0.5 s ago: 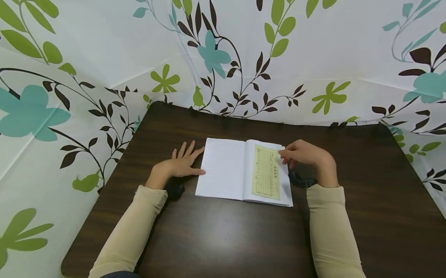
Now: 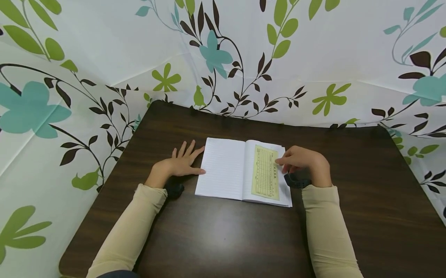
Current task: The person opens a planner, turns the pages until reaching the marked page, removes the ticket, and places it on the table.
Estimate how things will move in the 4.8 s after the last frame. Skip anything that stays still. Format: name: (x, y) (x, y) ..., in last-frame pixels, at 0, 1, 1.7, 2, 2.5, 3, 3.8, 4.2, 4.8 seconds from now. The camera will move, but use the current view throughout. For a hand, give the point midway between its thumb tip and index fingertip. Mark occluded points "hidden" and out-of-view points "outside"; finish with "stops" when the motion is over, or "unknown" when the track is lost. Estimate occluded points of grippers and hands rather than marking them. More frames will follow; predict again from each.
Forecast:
pale yellow paper ticket: (266, 172) (267, 173) (268, 171) (269, 172) (272, 173) (286, 171) (314, 174) stops
right hand: (279, 168) (274, 169) (274, 167) (276, 163) (281, 161) (297, 159) (329, 162) (331, 164) (333, 161)

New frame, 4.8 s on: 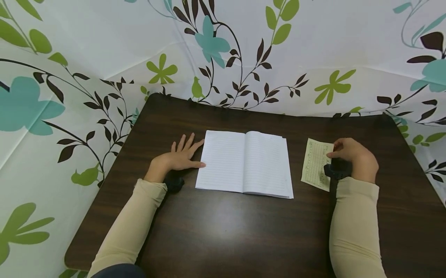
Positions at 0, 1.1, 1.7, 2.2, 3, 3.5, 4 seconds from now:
lined planner notebook with light blue cover: (244, 162) (244, 162) (244, 162) (244, 162) (244, 162) (246, 161) (261, 162)
right hand: (336, 152) (267, 160) (274, 166) (281, 167) (287, 165) stops

